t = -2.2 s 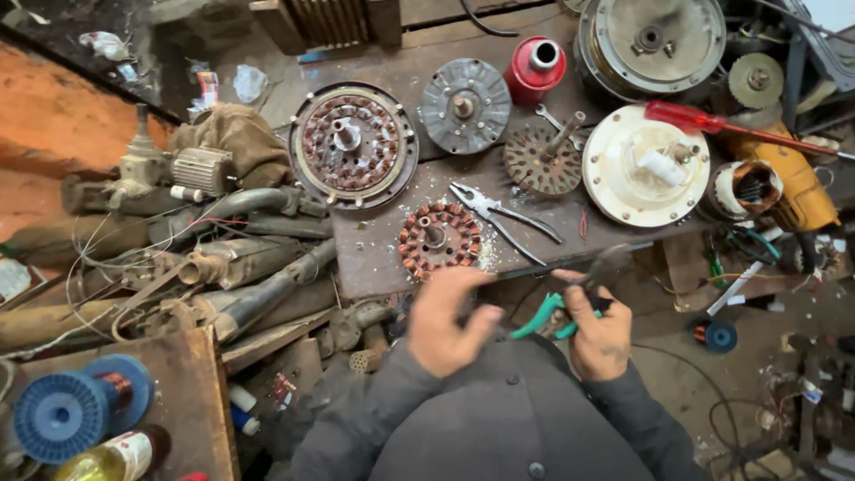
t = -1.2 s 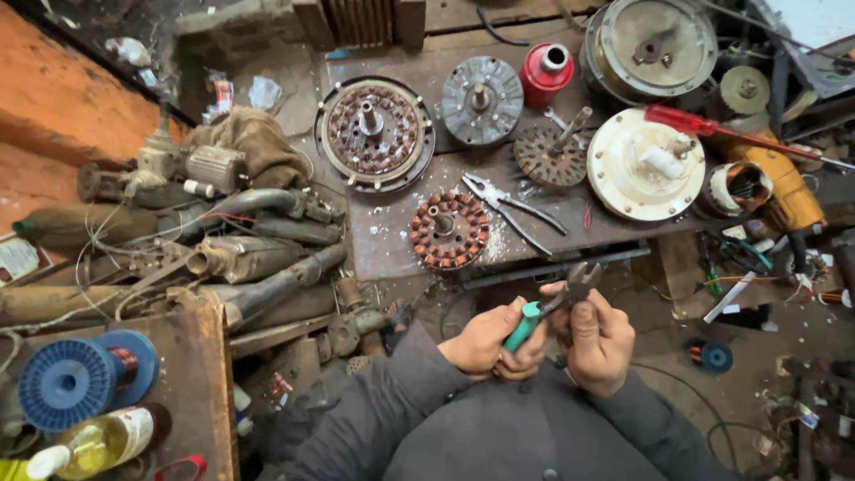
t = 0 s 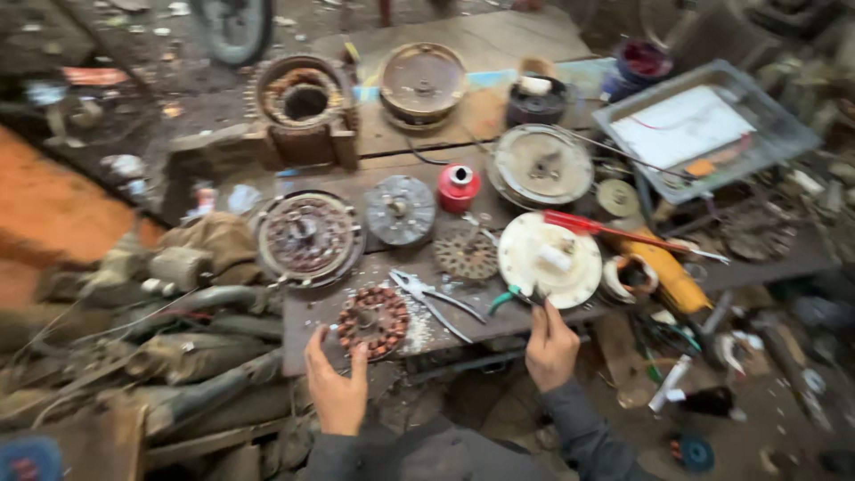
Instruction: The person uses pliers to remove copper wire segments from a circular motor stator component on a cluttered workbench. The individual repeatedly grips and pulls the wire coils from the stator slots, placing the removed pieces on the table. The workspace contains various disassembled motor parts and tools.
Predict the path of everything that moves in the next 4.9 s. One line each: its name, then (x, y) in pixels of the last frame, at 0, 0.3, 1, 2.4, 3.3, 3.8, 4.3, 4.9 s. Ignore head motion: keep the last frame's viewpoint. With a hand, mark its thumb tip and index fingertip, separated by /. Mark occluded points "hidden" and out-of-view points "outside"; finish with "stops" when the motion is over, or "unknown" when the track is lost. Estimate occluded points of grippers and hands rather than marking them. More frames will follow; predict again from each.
copper-wound stator with shaft: (373, 322) (381, 321) (383, 317) (344, 277) (358, 293) (367, 325) (372, 283) (369, 279)
green-handled cutting pliers: (521, 297) (513, 297) (518, 322) (420, 270) (422, 300) (424, 375) (434, 317) (442, 293)
left hand: (364, 346)/(322, 327) (376, 310)/(339, 287) (375, 300)/(359, 279) (301, 248)/(320, 222) (307, 279)/(338, 252) (335, 301)/(331, 259) (343, 252)/(337, 245) (333, 257)/(336, 255)
right hand: (543, 308)/(551, 299) (531, 312)/(530, 309) (558, 325)/(533, 356) (426, 289)/(415, 267) (428, 336)/(417, 301) (415, 401)/(405, 387) (437, 331)/(431, 314) (438, 313)/(438, 304)

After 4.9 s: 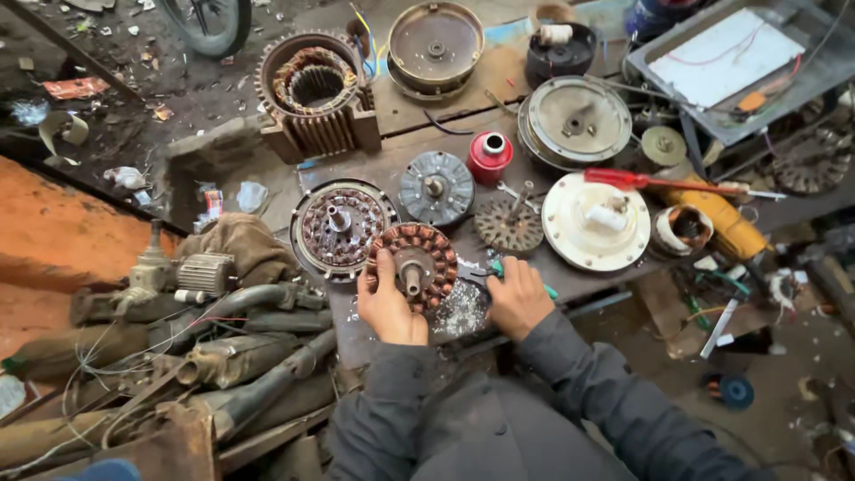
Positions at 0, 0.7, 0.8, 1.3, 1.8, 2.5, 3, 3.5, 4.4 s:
copper-wound stator with shaft: (412, 269) (405, 300) (410, 294) (386, 310) (394, 331) (400, 318) (419, 302) stops
green-handled cutting pliers: (497, 274) (511, 291) (508, 290) (527, 313) (502, 341) (495, 357) (484, 324) (497, 326) (477, 315)
left hand: (379, 254)/(381, 251) (339, 276)/(371, 271) (346, 278)/(366, 276) (321, 318)/(343, 310) (338, 340)/(358, 327) (329, 288)/(374, 260) (401, 310)/(394, 299) (399, 300)/(398, 300) (405, 265)/(395, 273)
right hand: (496, 295)/(494, 285) (513, 306)/(502, 281) (509, 318)/(504, 297) (543, 342)/(513, 305) (543, 376)/(497, 340) (518, 383)/(497, 380) (512, 350)/(489, 324) (503, 343)/(495, 327) (513, 333)/(482, 313)

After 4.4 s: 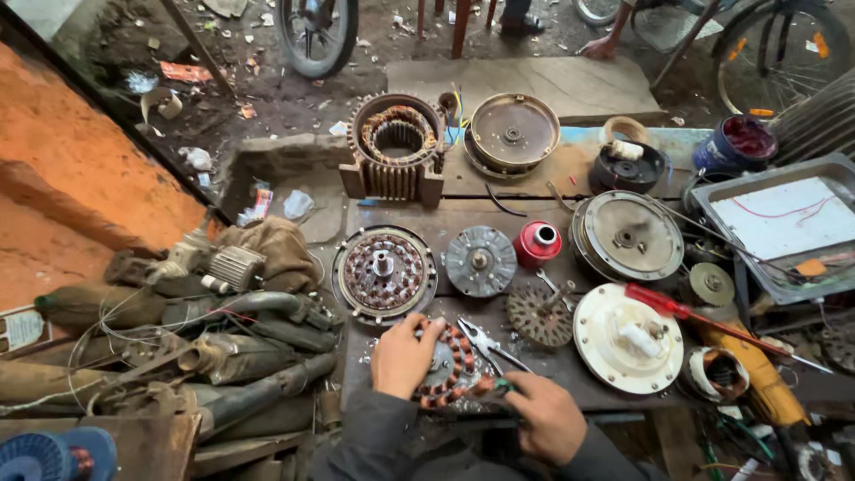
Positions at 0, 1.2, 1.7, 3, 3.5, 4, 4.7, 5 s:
green-handled cutting pliers: (494, 390) (578, 364) (528, 386) (508, 417) (534, 439) (565, 445) (489, 403) (533, 419)
left hand: (437, 320)/(424, 324) (460, 321)/(439, 323) (463, 325)/(441, 326) (463, 326)/(443, 328) (461, 323)/(441, 321) (458, 323)/(440, 323) (456, 319)/(435, 319) (454, 318)/(434, 316)
right hand: (526, 418)/(500, 389) (569, 382)/(584, 370) (530, 418)/(532, 397) (509, 441)/(523, 427) (532, 474)/(551, 443) (528, 427)/(545, 388) (511, 445)/(483, 383) (535, 430)/(537, 398)

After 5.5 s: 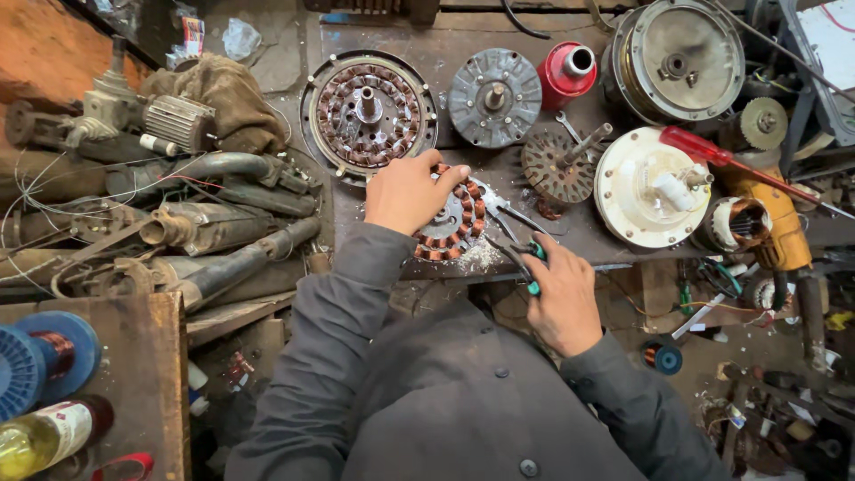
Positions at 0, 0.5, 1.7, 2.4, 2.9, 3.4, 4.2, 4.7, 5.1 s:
copper-wound stator with shaft: (445, 216) (449, 223) (445, 231) (447, 238) (442, 231) (446, 224) (449, 218) (445, 218) (436, 219)
green-handled cutting pliers: (521, 261) (522, 268) (514, 270) (512, 280) (521, 287) (515, 269) (525, 254) (509, 280) (556, 266)
small copper coil piece: hidden hidden hidden hidden hidden hidden (481, 236) (484, 225) (543, 210)
left hand: (464, 171)/(439, 173) (479, 178)/(450, 175) (472, 197)/(449, 189) (477, 203)/(451, 195) (478, 200)/(453, 189) (476, 186)/(451, 178) (472, 176)/(447, 172) (466, 171)/(440, 171) (469, 177)/(449, 171)
right hand: (538, 294)/(525, 256) (533, 299)/(519, 285) (533, 290)/(515, 272) (529, 299)/(513, 286) (529, 303)/(503, 302) (533, 299)/(512, 278) (523, 293)/(511, 250) (517, 300)/(503, 293) (547, 280)/(536, 267)

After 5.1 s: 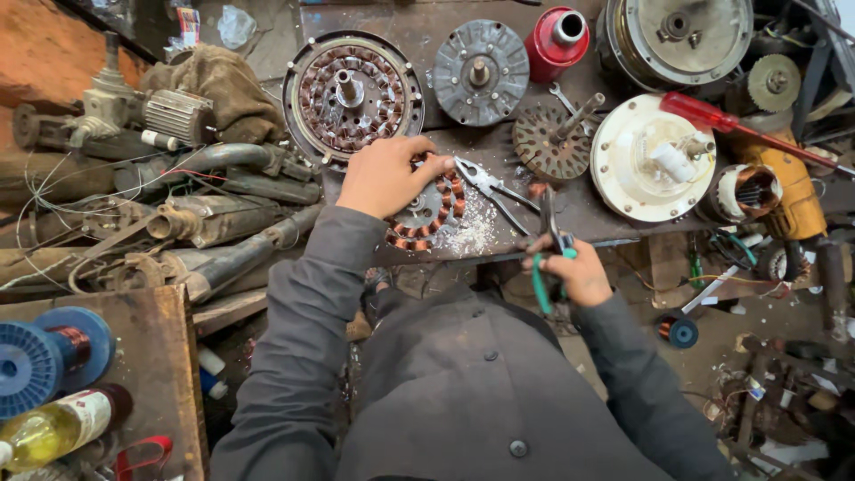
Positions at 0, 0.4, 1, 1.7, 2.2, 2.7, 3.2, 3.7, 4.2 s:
copper-wound stator with shaft: (422, 206) (428, 195) (426, 196) (423, 200) (428, 202) (429, 201) (427, 205) (415, 209) (435, 223)
green-handled cutting pliers: (550, 249) (603, 231) (523, 221) (495, 261) (493, 234) (540, 216) (501, 214) (563, 238) (605, 216)
left hand: (453, 161)/(434, 155) (448, 180)/(436, 138) (454, 183)/(441, 143) (445, 186)/(438, 151) (454, 196)/(446, 156) (454, 195)/(450, 160) (452, 191)/(462, 159) (437, 212)/(447, 147) (461, 209)/(457, 181)
right hand: (542, 264)/(530, 251) (590, 254)/(593, 237) (521, 260)/(514, 226) (516, 273)/(501, 271) (512, 266)/(504, 246) (547, 251)/(532, 214) (528, 244)/(518, 226) (571, 263)/(571, 240) (602, 240)/(611, 225)

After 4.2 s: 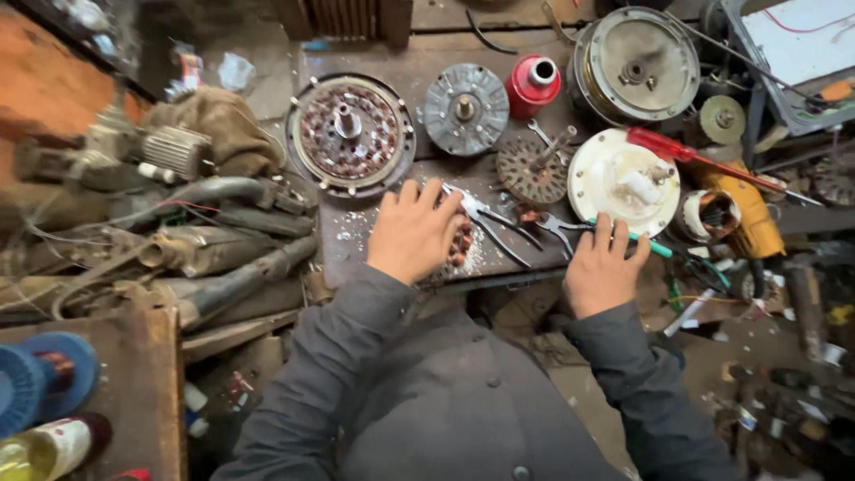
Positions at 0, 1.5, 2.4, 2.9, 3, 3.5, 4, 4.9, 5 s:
copper-wound stator with shaft: (434, 235) (426, 209) (428, 217) (418, 195) (419, 203) (431, 206) stops
green-handled cutting pliers: (588, 235) (528, 230) (483, 268) (593, 218) (593, 221) (599, 222) (538, 208) (519, 213) (518, 224)
left hand: (459, 223)/(455, 196) (435, 179)/(434, 160) (436, 202)/(446, 170) (433, 181)/(422, 150) (438, 186)/(427, 160) (448, 188)/(439, 159) (445, 185)/(439, 161) stops
right hand: (586, 257)/(593, 243) (529, 269)/(524, 235) (496, 279)/(487, 275) (586, 233)/(590, 230) (584, 237)/(591, 231) (597, 244)/(602, 237) (533, 234)/(533, 215) (509, 238)/(513, 218) (506, 240)/(510, 223)

